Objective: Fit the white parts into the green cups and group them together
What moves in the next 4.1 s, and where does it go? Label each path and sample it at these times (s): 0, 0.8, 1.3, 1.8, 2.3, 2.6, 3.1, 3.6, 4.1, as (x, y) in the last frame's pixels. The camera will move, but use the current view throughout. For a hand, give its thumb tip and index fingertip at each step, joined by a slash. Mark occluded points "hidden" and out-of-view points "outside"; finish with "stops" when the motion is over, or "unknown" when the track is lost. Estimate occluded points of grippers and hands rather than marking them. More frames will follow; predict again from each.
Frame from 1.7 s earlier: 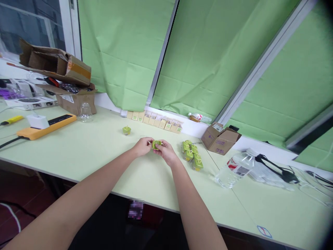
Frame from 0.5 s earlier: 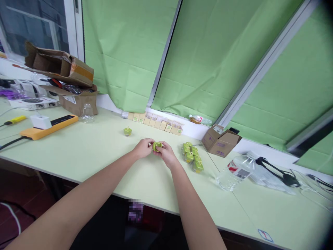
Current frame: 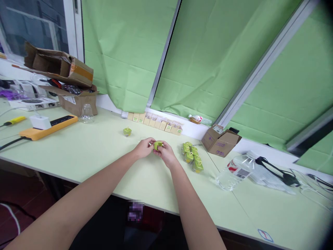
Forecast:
green cup: (157, 145) (153, 139) (154, 139) stops
small white part: hidden (160, 150) (159, 144) (159, 142) stops
left hand: (154, 145)/(157, 143) (152, 139)/(152, 140) (152, 138)/(152, 140) (152, 139)/(153, 141) (154, 138)/(153, 140) stops
right hand: (156, 147)/(157, 143) (158, 153)/(158, 147) (161, 143)/(160, 140) (159, 142)/(162, 140) (159, 142)/(161, 141) (159, 142)/(161, 141) (157, 143)/(159, 141) (158, 141)/(159, 140) (157, 141)/(163, 139)

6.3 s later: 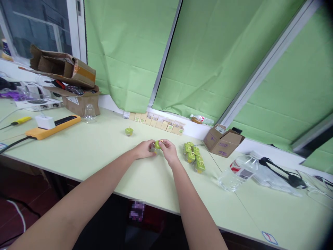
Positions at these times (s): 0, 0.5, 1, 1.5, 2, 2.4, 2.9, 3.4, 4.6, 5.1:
green cup: (157, 145) (156, 148) (155, 147) (144, 142) (133, 137) (124, 134) stops
green cup: (190, 157) (190, 157) (190, 157) (190, 157) (190, 157) (176, 153) (158, 149) (155, 149) (166, 145) (159, 145)
clear plastic cup base: hidden hidden hidden hidden hidden hidden (158, 153) (155, 153) (149, 144) hidden
left hand: (156, 155)/(157, 148) (157, 156)/(157, 148) (158, 151)/(158, 148) (134, 136)/(128, 132) (131, 132)/(125, 127) (154, 149)/(156, 148) (155, 152)/(159, 147) (156, 156)/(161, 146) (151, 148)/(150, 140) (156, 149)/(161, 143)
right hand: (159, 142)/(159, 142) (158, 145)/(158, 146) (158, 146)/(157, 146) (159, 146)/(159, 147) (167, 143)/(169, 142) (184, 151)/(187, 146) (163, 145)/(165, 140) (158, 147)/(157, 145) (168, 140)/(170, 142) (157, 145)/(157, 145)

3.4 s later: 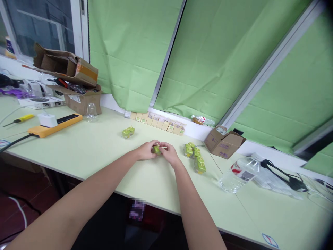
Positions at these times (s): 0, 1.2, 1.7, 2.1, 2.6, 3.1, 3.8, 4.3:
green cup: (156, 149) (167, 145) (161, 145) (160, 146) (159, 147) (157, 145) (157, 143) (160, 145)
clear plastic cup base: (156, 153) (150, 144) hidden hidden hidden hidden hidden hidden
left hand: (157, 156)/(162, 146) (152, 148)/(151, 140) (157, 149)/(162, 143) (158, 151)/(165, 144) (163, 153)/(165, 144) (159, 151)/(162, 142) (161, 150)/(162, 141) (164, 151)/(166, 141)
right hand: (159, 148)/(157, 145) (169, 140)/(171, 143) (158, 145)/(158, 145) (158, 147)/(159, 146) (161, 148)/(159, 149) (165, 145)/(165, 145) (160, 144)/(160, 145) (162, 145)/(162, 145)

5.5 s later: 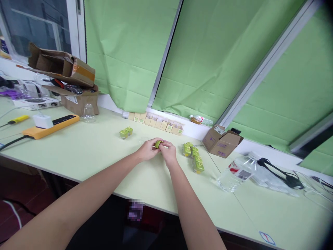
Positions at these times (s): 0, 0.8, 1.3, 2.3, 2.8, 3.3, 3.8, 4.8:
green cup: (158, 144) (151, 139) (149, 141) (154, 145) stops
left hand: (161, 150)/(164, 141) (154, 143)/(154, 137) (152, 146)/(153, 140) (157, 150)/(157, 143) (155, 151)/(162, 146) (154, 150)/(160, 144) (156, 149)/(159, 142) (154, 150)/(162, 145)
right hand: (160, 145)/(159, 145) (168, 141)/(169, 142) (163, 144)/(164, 142) (160, 145)/(159, 145) (159, 148)/(155, 148) (158, 148)/(155, 146) (161, 143)/(161, 144) (159, 146)/(156, 147)

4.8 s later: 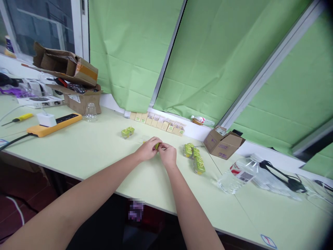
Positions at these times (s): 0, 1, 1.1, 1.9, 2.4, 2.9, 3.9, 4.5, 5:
right hand: (160, 146)/(157, 147) (160, 143)/(162, 142) (160, 143)/(162, 142) (160, 143)/(160, 143) stops

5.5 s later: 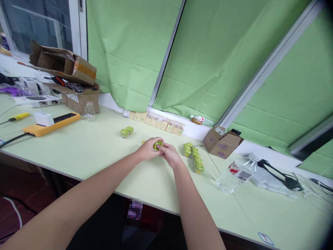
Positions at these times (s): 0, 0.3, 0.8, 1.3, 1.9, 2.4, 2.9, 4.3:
small white part: hidden hidden (164, 148) (160, 145) (158, 146) (156, 143) (154, 144) (153, 142)
left hand: (161, 152)/(164, 142) (159, 150)/(162, 143) (156, 147)/(156, 142) (153, 148)/(156, 142) (152, 147)/(157, 142) (152, 146)/(156, 142) (152, 147)/(155, 142) (156, 145)/(157, 140)
right hand: (157, 146)/(156, 145) (156, 144)/(155, 145) (160, 152)/(162, 149) (160, 145)/(160, 143) (157, 146)/(158, 144) (155, 145)/(155, 141) (152, 146)/(155, 141) (161, 142)/(163, 138)

